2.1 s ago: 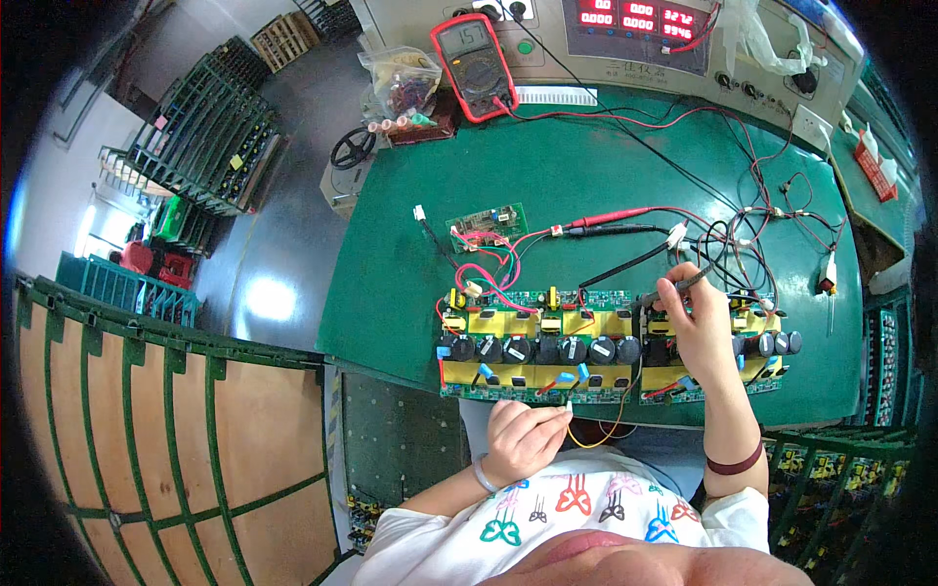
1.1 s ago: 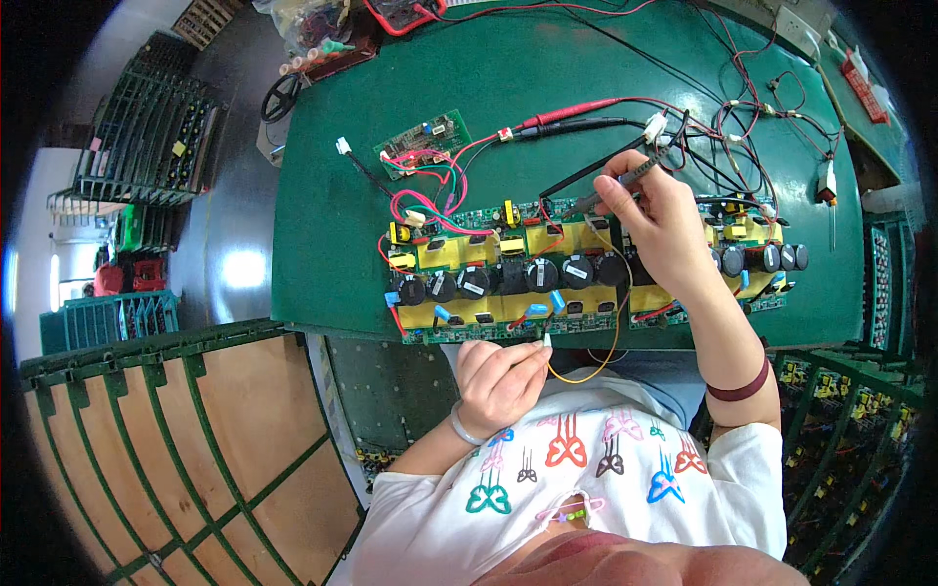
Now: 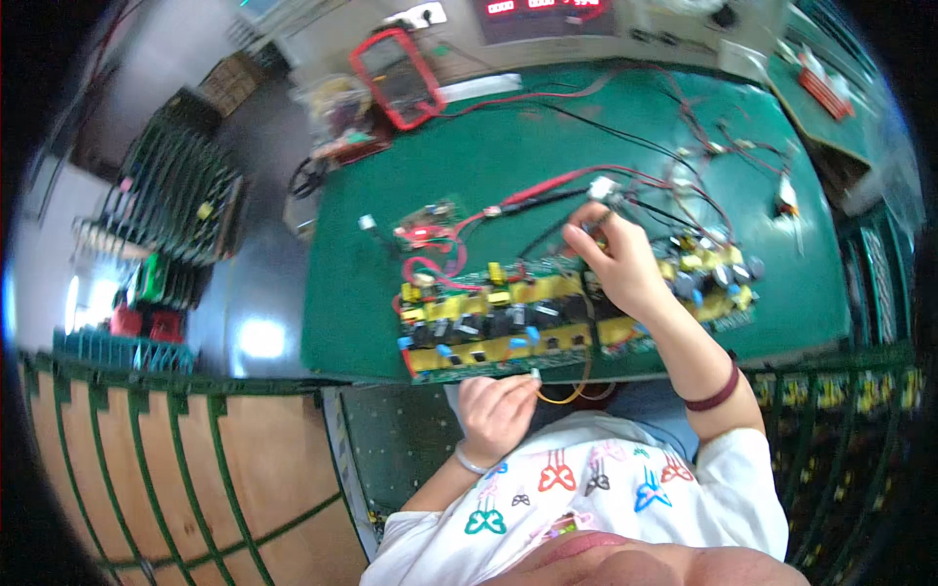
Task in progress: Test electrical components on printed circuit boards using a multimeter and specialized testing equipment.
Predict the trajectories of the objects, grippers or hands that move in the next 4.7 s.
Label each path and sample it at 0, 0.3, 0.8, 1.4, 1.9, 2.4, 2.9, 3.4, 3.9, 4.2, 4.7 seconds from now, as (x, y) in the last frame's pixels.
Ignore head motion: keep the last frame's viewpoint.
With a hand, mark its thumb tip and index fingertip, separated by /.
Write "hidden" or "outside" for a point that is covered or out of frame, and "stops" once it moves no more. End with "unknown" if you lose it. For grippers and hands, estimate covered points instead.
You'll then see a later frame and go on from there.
gray test probe with yellow ground lead: (589, 229) (714, 221) (775, 224) stops
test cable with white plug: (604, 188) (604, 188) (604, 188) (580, 178) (583, 181) (586, 188) (585, 96) (528, 117) (498, 190) (496, 193) (497, 201)
small brown and white power switch: (786, 198) (786, 198) (782, 191) stops
left hand: (534, 391)/(535, 386) (594, 423)/(610, 412) (554, 303)/(564, 273) (577, 182)/(572, 174) (573, 196)/(565, 184) (575, 204)/(568, 195) (448, 205)/(423, 185) (405, 218)/(407, 202) (467, 233)/(462, 218) stops
right hand: (569, 233)/(576, 233) (742, 189)/(719, 207) (777, 193)/(776, 190) (745, 159)/(733, 144) (779, 192)/(769, 172) (602, 197)/(591, 169) (588, 106)/(582, 97) (528, 127)/(517, 117) (505, 194)/(487, 184) (507, 194)/(486, 186) (501, 206)/(486, 194)

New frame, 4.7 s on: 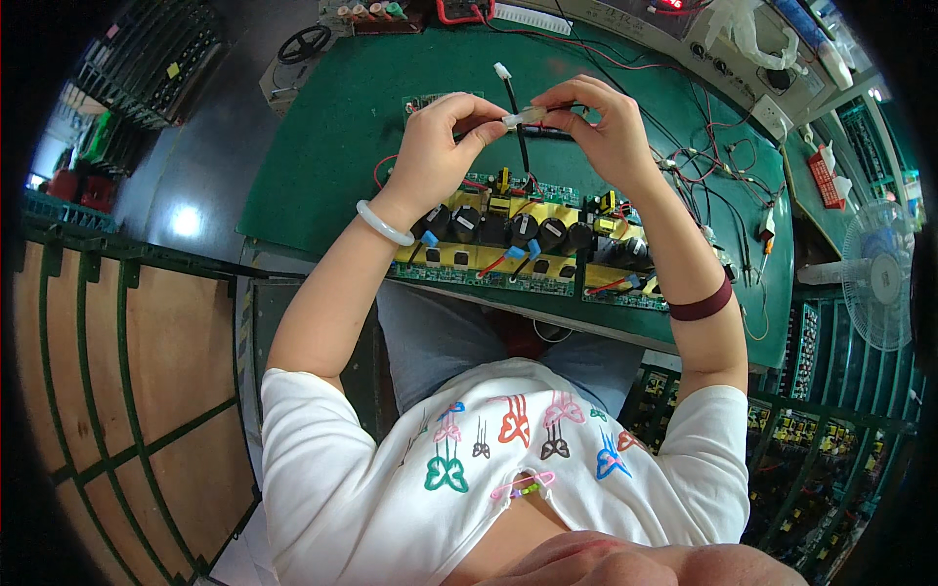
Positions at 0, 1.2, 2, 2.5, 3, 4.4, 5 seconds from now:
small green control board with pink wire harness: (418, 108) (418, 108) (418, 108) (459, 102) (440, 112) stops
test cable with white plug: (532, 116) (508, 95) stops
left hand: (501, 127)/(499, 117) (389, 182)/(387, 181) (378, 178)/(381, 165) (446, 123)/(457, 121) (375, 179)/(373, 172) (387, 179)/(379, 173) (367, 221)/(363, 195)
right hand: (546, 118)/(538, 100) (488, 186)/(494, 175) (488, 135)/(494, 124) (464, 125)/(457, 98) (575, 268)/(569, 257) (593, 297)/(591, 286) (762, 231)/(765, 204)

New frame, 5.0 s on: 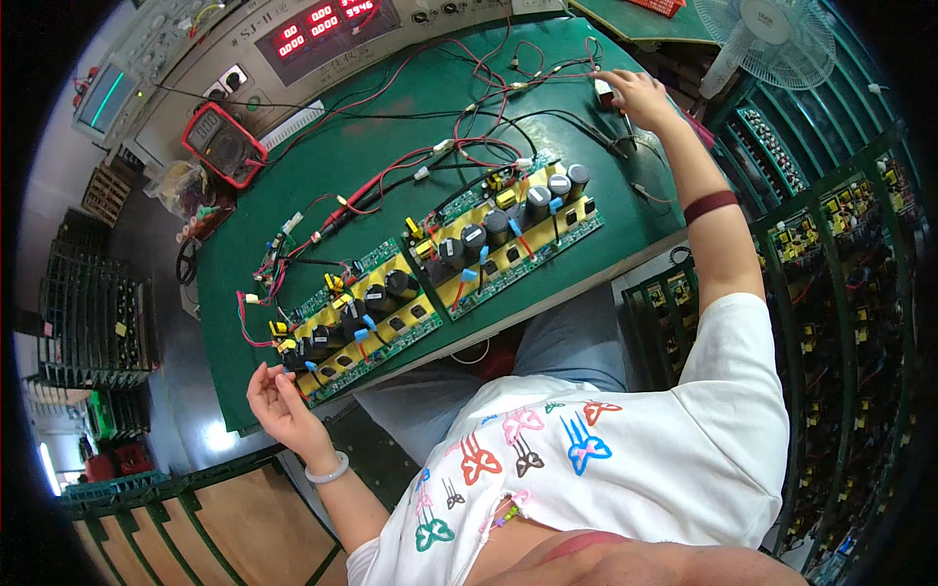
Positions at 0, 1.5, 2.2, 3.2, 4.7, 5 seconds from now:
gray test probe with yellow ground lead: (616, 145) (605, 138) (368, 201) (371, 346) (380, 383) (388, 391)
left hand: (277, 378)/(265, 364) (358, 353)/(357, 346) (510, 405)/(512, 350) (344, 411)/(333, 411) (349, 403)/(341, 401) (349, 403)/(341, 401)
right hand: (615, 98)/(595, 73) (604, 135)/(605, 119) (411, 135)/(390, 151) (375, 368)/(365, 354) (385, 386)/(368, 375) (393, 390)/(374, 383)

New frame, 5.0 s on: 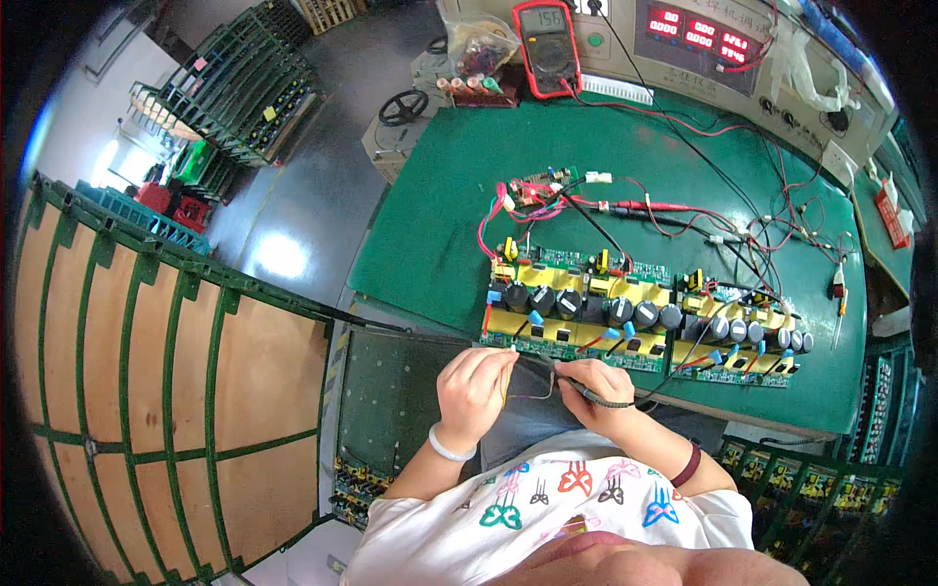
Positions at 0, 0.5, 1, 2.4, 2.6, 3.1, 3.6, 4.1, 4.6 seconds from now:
gray test probe with yellow ground lead: (580, 388) (588, 388) (594, 392) (628, 265) (627, 265) (623, 265) (620, 266) (607, 247) (598, 254)
right hand: (563, 382)/(561, 367) (576, 380)/(574, 366) (578, 376)/(575, 366) (608, 257)/(612, 254) (606, 256)/(611, 253) (604, 262)/(611, 259) (605, 261)/(612, 258) (584, 238)/(586, 241) (575, 247)/(577, 250)

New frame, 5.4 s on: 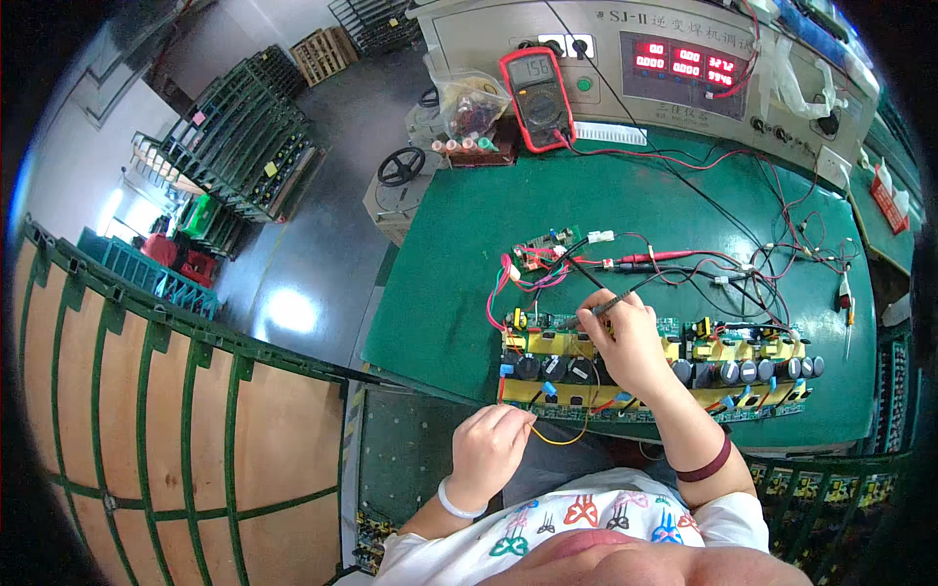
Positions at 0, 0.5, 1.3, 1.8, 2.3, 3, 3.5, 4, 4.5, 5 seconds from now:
gray test probe with yellow ground lead: (599, 309) (621, 288) (826, 328) stops
large green circuit board with capacitors and yellow heatsinks: (592, 369) (592, 369) (592, 369) (592, 369) (592, 369) (592, 369) (592, 369) (593, 363) (586, 351) (593, 363)
test cable with white plug: (605, 236) (605, 236) (605, 236) (605, 236) (605, 236) (603, 218) (642, 223) (687, 230) stops
small brown and white power switch: (846, 294) (846, 294) (841, 289) (839, 271) (838, 287) stops
left hand: (528, 422)/(528, 421) (529, 415)/(527, 413) (667, 495)/(682, 486) (514, 422)/(518, 416) (492, 305)/(489, 299) (499, 311)/(499, 311) (457, 275)/(454, 255) (583, 399)/(602, 358) (564, 365)/(576, 334) (575, 370)/(573, 336)
right hand: (583, 317)/(586, 316) (616, 289)/(614, 289) (845, 285)/(844, 274) (831, 280)/(828, 267) (645, 290)/(645, 281) (595, 231)/(596, 219) (620, 252)/(618, 206) (804, 358)/(803, 343) (798, 399)/(800, 386) (783, 448)/(786, 436)

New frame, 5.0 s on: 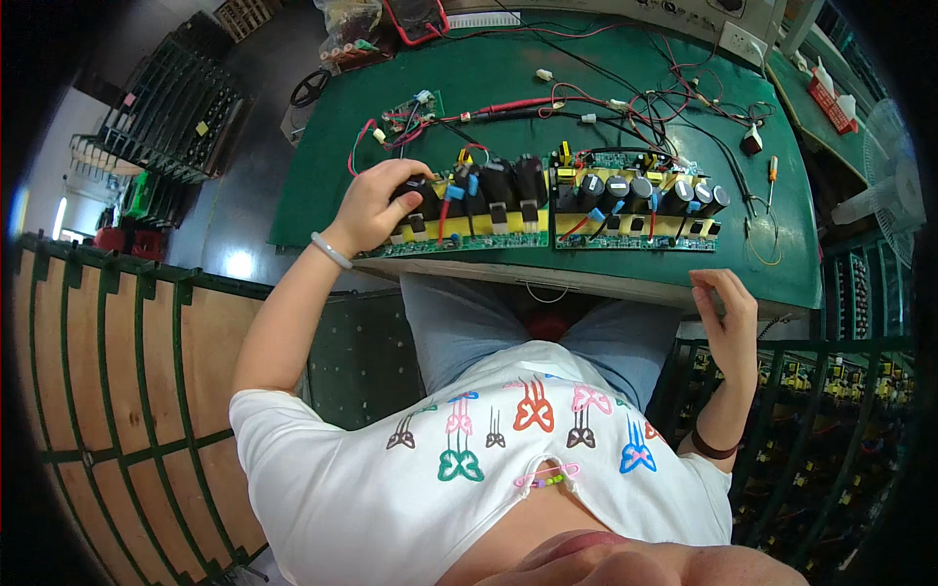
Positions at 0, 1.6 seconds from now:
large green circuit board with capacitors and yellow heatsinks: (457, 201) (200, 280)
small green control board with pink wire harness: (412, 114) (486, 210)
red and black multimeter probe pair: (510, 110) (536, 131)
left hand: (427, 197)/(427, 172) (189, 281)/(199, 259)
right hand: (699, 290)/(698, 274) (494, 247)/(470, 212)

